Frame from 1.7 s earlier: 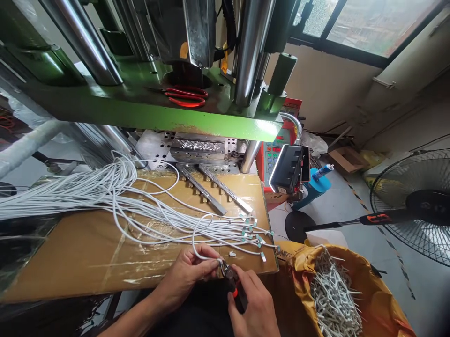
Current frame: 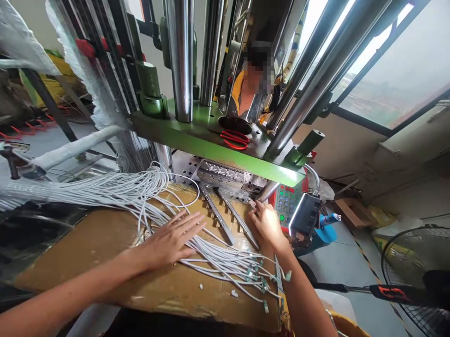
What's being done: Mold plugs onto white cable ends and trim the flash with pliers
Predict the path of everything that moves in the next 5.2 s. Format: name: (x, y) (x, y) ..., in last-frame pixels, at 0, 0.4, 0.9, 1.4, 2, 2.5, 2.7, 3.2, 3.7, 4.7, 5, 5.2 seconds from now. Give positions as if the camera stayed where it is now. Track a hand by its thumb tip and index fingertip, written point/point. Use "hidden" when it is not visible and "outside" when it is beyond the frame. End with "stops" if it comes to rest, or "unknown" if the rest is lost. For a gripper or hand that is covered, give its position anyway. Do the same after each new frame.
small bunch of white cables: hidden (203, 256) (196, 238) (179, 251) (194, 255) (177, 300) (189, 288) (185, 284) (172, 289) (163, 272) (174, 291) (180, 288)
steel plug-holder bar: (218, 215) (218, 215) (218, 215) (218, 215) (218, 215) (218, 215) (218, 215) (218, 215) (218, 215) (217, 213) (205, 235) (205, 240)
left hand: (193, 248)/(206, 226) (186, 246)/(193, 249) (195, 230)/(186, 239) (177, 247)/(170, 261) (178, 249)/(183, 256) (173, 306)/(157, 321) (184, 290)/(164, 319) (190, 284)/(175, 313) (195, 272)/(189, 291) (179, 276)/(182, 280) (180, 288)/(196, 287) (183, 285)/(200, 285)
right hand: (252, 211)/(254, 201) (235, 255)/(231, 241) (232, 229)/(230, 220) (205, 259)/(199, 256) (217, 258)/(210, 257) (205, 294)/(200, 292) (206, 294)/(202, 292) (207, 292)/(201, 284) (188, 304)/(177, 291) (232, 235)/(229, 228) (209, 267)/(211, 250) (207, 273)/(212, 247)

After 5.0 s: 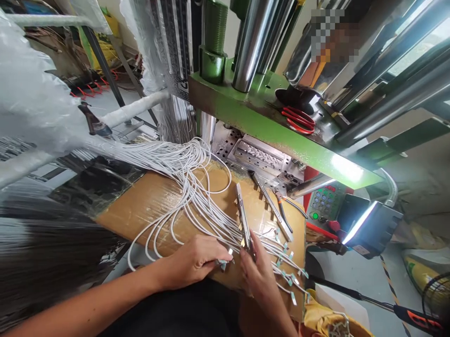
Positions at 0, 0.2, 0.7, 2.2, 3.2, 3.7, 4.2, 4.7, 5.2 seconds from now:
small bunch of white cables: (214, 261) (219, 260) (225, 253) (228, 242) (228, 242) (219, 227) stops
left hand: (220, 261)/(233, 264) (221, 258)/(236, 262) (229, 253)/(240, 255) (225, 237)/(240, 240) (227, 236)/(241, 239) (228, 216)/(229, 215) (224, 220)/(237, 223) (227, 219)/(238, 225) (220, 211)/(227, 193)

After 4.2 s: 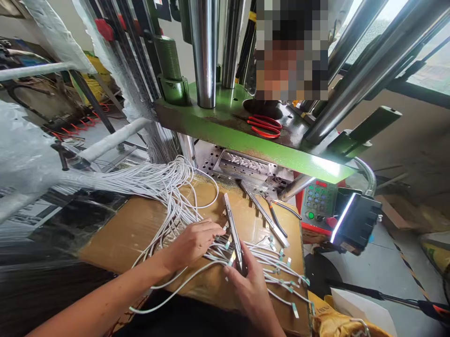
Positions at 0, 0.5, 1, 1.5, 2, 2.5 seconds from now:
left hand: (211, 236)/(226, 236) (213, 234)/(226, 238) (205, 227)/(210, 207) (214, 221)/(225, 212) (217, 223)/(224, 224) (216, 220)/(225, 222)

